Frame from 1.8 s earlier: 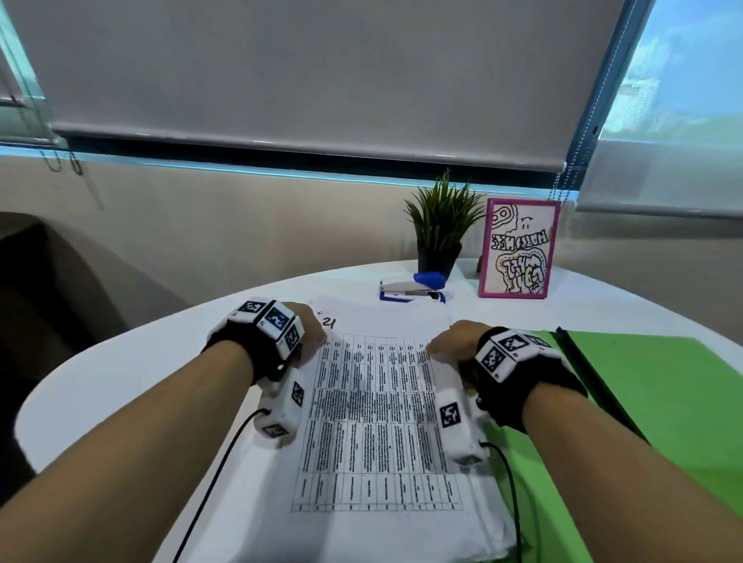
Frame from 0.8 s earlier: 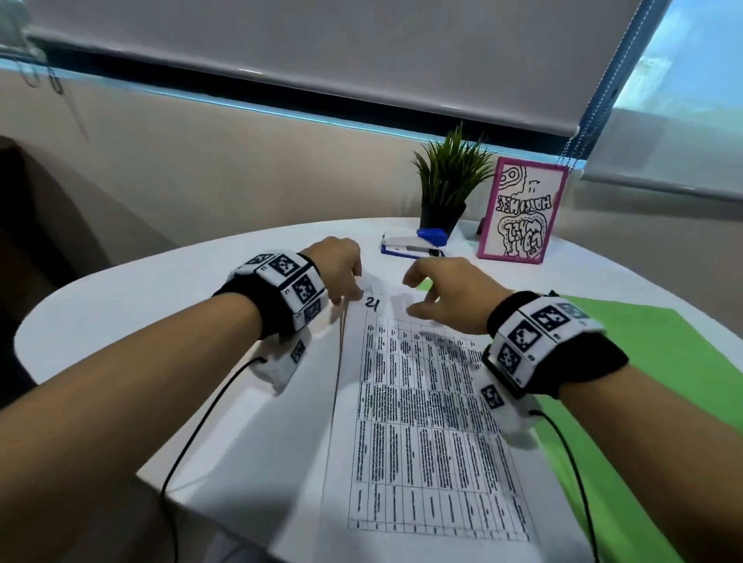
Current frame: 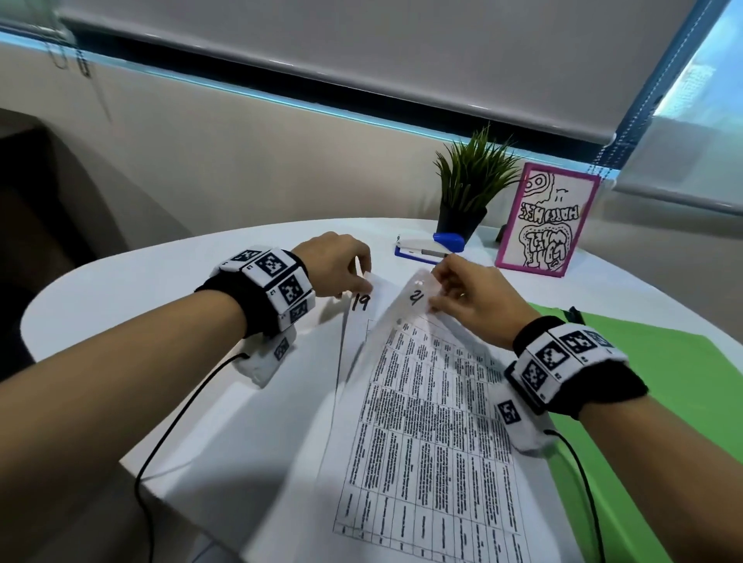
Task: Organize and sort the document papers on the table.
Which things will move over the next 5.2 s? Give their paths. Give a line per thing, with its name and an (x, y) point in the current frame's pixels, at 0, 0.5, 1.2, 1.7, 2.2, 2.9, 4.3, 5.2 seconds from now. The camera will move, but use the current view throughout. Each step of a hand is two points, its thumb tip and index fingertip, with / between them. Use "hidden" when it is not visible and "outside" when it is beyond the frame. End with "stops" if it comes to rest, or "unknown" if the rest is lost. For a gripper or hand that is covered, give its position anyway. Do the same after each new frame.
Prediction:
printed sheet numbered 21: (432, 418) (449, 427) (441, 416) stops
printed sheet numbered 19: (356, 331) (356, 331) (385, 294) (502, 214) (478, 213) (439, 418) (396, 410) (409, 427)
printed sheet numbered 6: hidden hidden hidden hidden hidden hidden (382, 296) (368, 341)
left hand: (374, 286)/(364, 276) (372, 271)/(369, 272) (381, 337)/(359, 317) (365, 356)/(359, 344) (353, 334)/(362, 333) (376, 341)/(376, 350) (383, 314)/(372, 306) (370, 318)/(355, 319)
right hand: (430, 299)/(437, 288) (423, 310)/(437, 315) (414, 273)/(417, 273) (597, 75)/(612, 89) (623, 75)/(633, 80) (442, 296)/(444, 295) (450, 307)/(466, 301) (495, 362)/(506, 353)

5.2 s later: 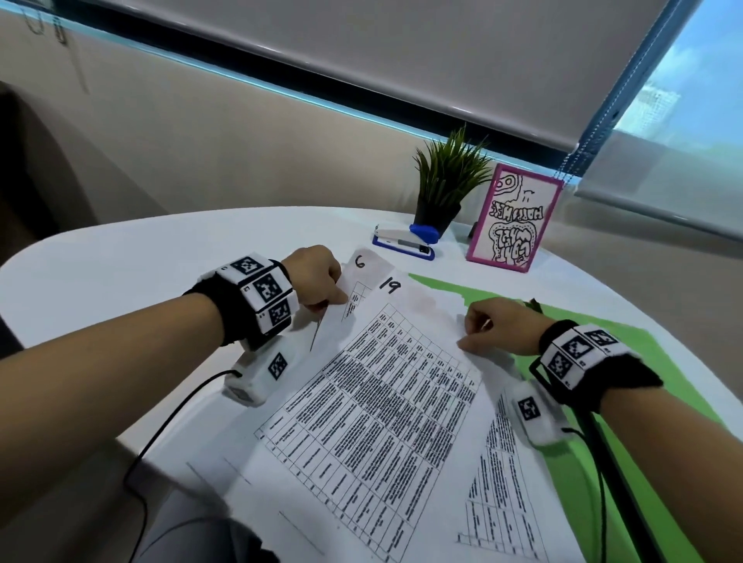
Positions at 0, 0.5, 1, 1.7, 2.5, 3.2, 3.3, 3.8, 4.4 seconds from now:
printed sheet numbered 19: (377, 400) (467, 404) (451, 412) (431, 408) (480, 473) (381, 293) (380, 297) (385, 304) (367, 316)
printed sheet numbered 6: (342, 319) (346, 362) (344, 363) (334, 188) (374, 316) (432, 403) (435, 398) (448, 412) (442, 404)
printed sheet numbered 16: hidden hidden hidden hidden hidden hidden hidden (345, 371) (345, 338)
left hand: (345, 298)/(331, 298) (339, 287)/(331, 296) (350, 305)/(343, 309) (275, 115)/(267, 105) (334, 237)/(328, 244) (390, 299)/(378, 303) (376, 302)/(365, 294) (370, 326)/(372, 323) (346, 277)/(348, 266)
right hand: (459, 343)/(470, 336) (509, 307)/(504, 303) (427, 333)/(428, 303) (442, 310)/(442, 301) (465, 295)/(455, 287) (442, 293)/(453, 296) (444, 299)/(452, 297) (442, 305)/(446, 302) (434, 307)/(434, 303)

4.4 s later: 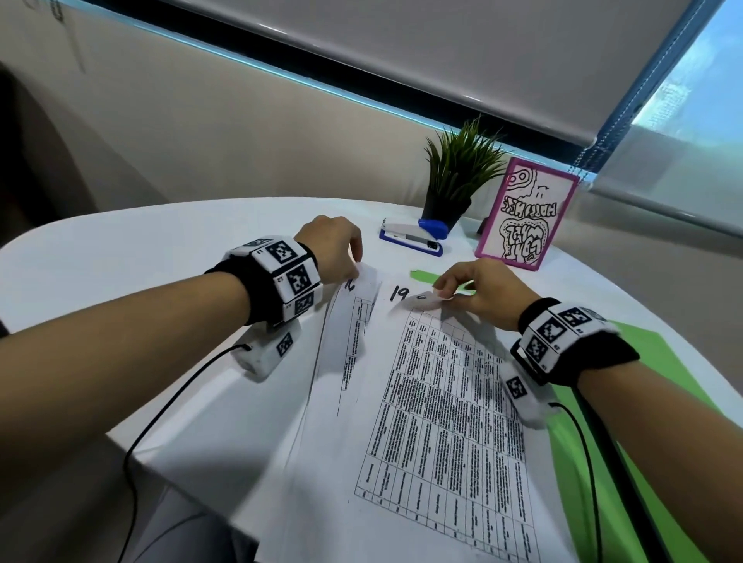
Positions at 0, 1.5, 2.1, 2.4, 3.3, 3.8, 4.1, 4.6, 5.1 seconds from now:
printed sheet numbered 6: (450, 406) (452, 418) (451, 408) (456, 411) (453, 433) (423, 421) (424, 420) (438, 425) (444, 422)
printed sheet numbered 16: (352, 337) (371, 197) (424, 287) (428, 279) (432, 305) hidden hidden hidden hidden
printed sheet numbered 17: hidden hidden (349, 280) (350, 332) (354, 325) (309, 284) (342, 34) (394, 223) (385, 207)
left hand: (354, 273)/(356, 262) (318, 143)/(316, 133) (402, 335)/(411, 327) (369, 270)/(364, 268) (350, 315)/(341, 317) (311, 248)/(292, 256) (273, 4)/outside (362, 184)/(368, 184) (355, 173)/(346, 169)
right hand: (443, 305)/(445, 302) (470, 306)/(477, 303) (472, 294)/(479, 289) (481, 302)/(482, 277) (463, 323)/(462, 319) (464, 334)/(471, 327) (466, 331)/(471, 326) (504, 328)/(504, 326) (515, 319)/(507, 308)

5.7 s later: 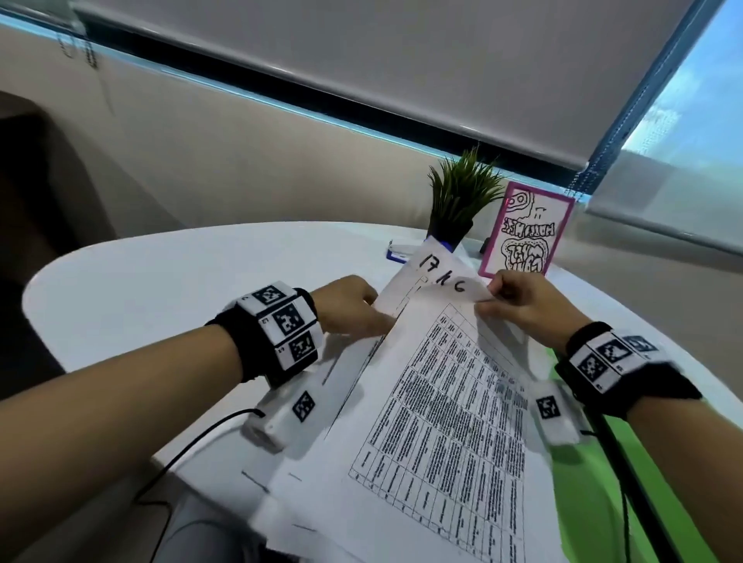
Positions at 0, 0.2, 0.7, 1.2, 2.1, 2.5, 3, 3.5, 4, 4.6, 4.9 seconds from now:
printed sheet numbered 6: (453, 412) (462, 429) (472, 429) (489, 430) (478, 418) (473, 414) (475, 415) (466, 406) (461, 409) (456, 414) (432, 319)
printed sheet numbered 16: (441, 282) (438, 306) (441, 308) (445, 313) (433, 313) (440, 310) (451, 308) (438, 301) (437, 304) (437, 308) hidden
printed sheet numbered 17: (406, 284) (408, 318) (411, 327) (418, 331) (406, 324) (414, 320) (422, 316) (412, 307) (408, 308) (414, 308) (416, 304)
printed sheet with table and curled corner: hidden hidden hidden hidden hidden hidden (356, 304) (359, 294) (350, 312) (368, 178) (410, 140)
printed sheet numbered 20: (363, 306) (363, 306) (370, 301) (372, 303) (366, 347) (375, 336) (369, 339) stops
left hand: (387, 323)/(375, 332) (357, 316)/(357, 313) (365, 325)/(365, 323) (383, 352)/(378, 344) (378, 292)/(372, 280) (408, 268)/(406, 273) (387, 258)/(379, 267) (367, 252)/(356, 260) (364, 280)/(347, 283) (323, 115)/(322, 127) (360, 64)/(365, 77)
right hand: (476, 309)/(490, 306) (484, 325)/(479, 299) (479, 324)/(480, 323) (472, 327)/(480, 325) (457, 321)/(458, 320) (458, 323)/(468, 318) (464, 320)/(475, 318) (456, 315)/(468, 312) (458, 319)/(470, 317) (457, 323)/(470, 319) (467, 285)/(469, 277)

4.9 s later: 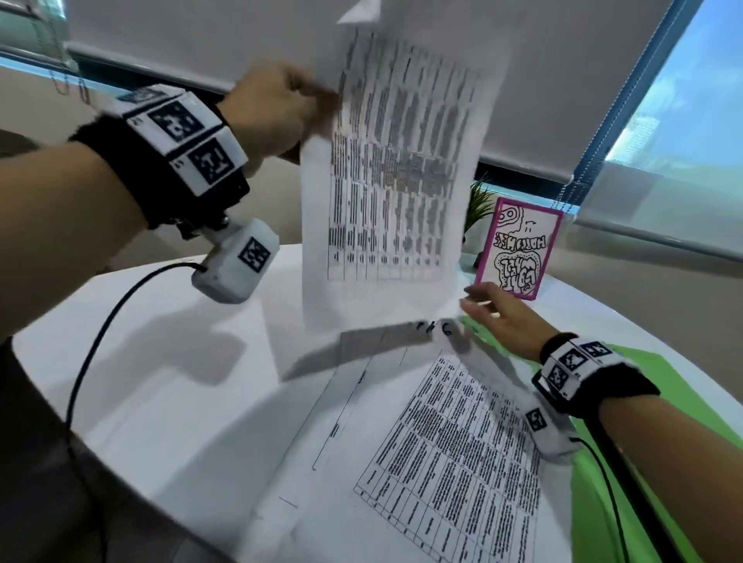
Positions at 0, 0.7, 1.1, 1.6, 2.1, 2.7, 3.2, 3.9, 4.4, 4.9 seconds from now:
printed sheet numbered 6: (462, 447) (462, 447) (462, 447) (462, 447) (462, 447) (462, 447) (449, 331) (452, 340) (452, 332) (449, 332)
printed sheet numbered 16: hidden hidden hidden (418, 329) (418, 329) hidden hidden (438, 327) (434, 326) (431, 325)
printed sheet numbered 17: (412, 342) (412, 342) (412, 342) (412, 342) (412, 342) (412, 342) (412, 342) (427, 312) (435, 319) (420, 315)
printed sheet with table and curled corner: (397, 168) (477, 436) (472, 437) (466, 431) (469, 449) (464, 439) (455, 433) stops
left hand: (344, 99)/(350, 110) (411, 337)/(382, 347) (364, 339)/(351, 342) (367, 328)/(352, 331) (375, 350)/(365, 341) (385, 359)/(381, 347) (390, 330)/(368, 339) (403, 327)/(374, 339) (402, 316)/(389, 337) (398, 328)/(388, 340)
right hand: (461, 304)/(463, 295) (479, 345)/(492, 342) (463, 354)/(474, 342) (467, 348)/(473, 340) (495, 356)/(497, 347) (467, 348)/(478, 339) (474, 351)/(487, 339) (470, 362)/(489, 345) (475, 352)/(487, 344) (474, 351)/(487, 344)

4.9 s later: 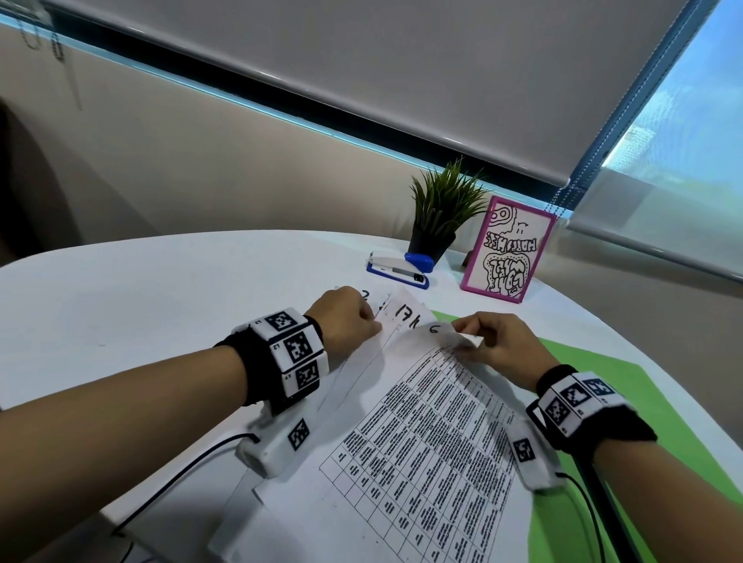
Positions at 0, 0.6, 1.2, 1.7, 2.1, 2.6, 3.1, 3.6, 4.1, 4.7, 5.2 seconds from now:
printed sheet numbered 19: hidden (377, 321) (384, 327) (399, 313) (409, 327) (411, 324) (410, 325) (409, 329) (414, 319) (421, 306) (396, 313)
printed sheet numbered 6: (432, 332) (434, 340) (420, 336) (432, 316) (436, 328) (443, 331) (451, 329) (451, 333) (458, 326) (467, 318) (438, 320)
printed sheet with table and curled corner: (427, 441) (423, 444) (424, 451) (454, 428) (457, 440) (454, 439) (452, 441) (453, 443) (454, 442) (452, 433) (456, 437)
printed sheet numbered 20: (366, 295) (366, 295) (366, 295) (366, 295) (366, 295) (366, 295) (332, 387) (328, 373) (365, 151) (379, 315) (361, 363)
left hand: (379, 325)/(368, 337) (381, 330)/(354, 335) (383, 353)/(370, 344) (383, 351)/(364, 346) (392, 355)/(383, 360) (397, 337)/(382, 352) (365, 301)/(365, 296) (341, 333)/(333, 332) (297, 99)/(307, 96) (368, 330)/(366, 332) (367, 326)/(380, 328)
right hand: (456, 353)/(470, 347) (466, 362)/(469, 350) (450, 356)/(452, 335) (451, 339)/(454, 328) (447, 352)/(458, 343) (454, 359)/(476, 343) (465, 355)/(464, 345) (461, 356)/(458, 350) (470, 352)/(469, 351) (483, 340)/(483, 336) (458, 340)/(456, 335)

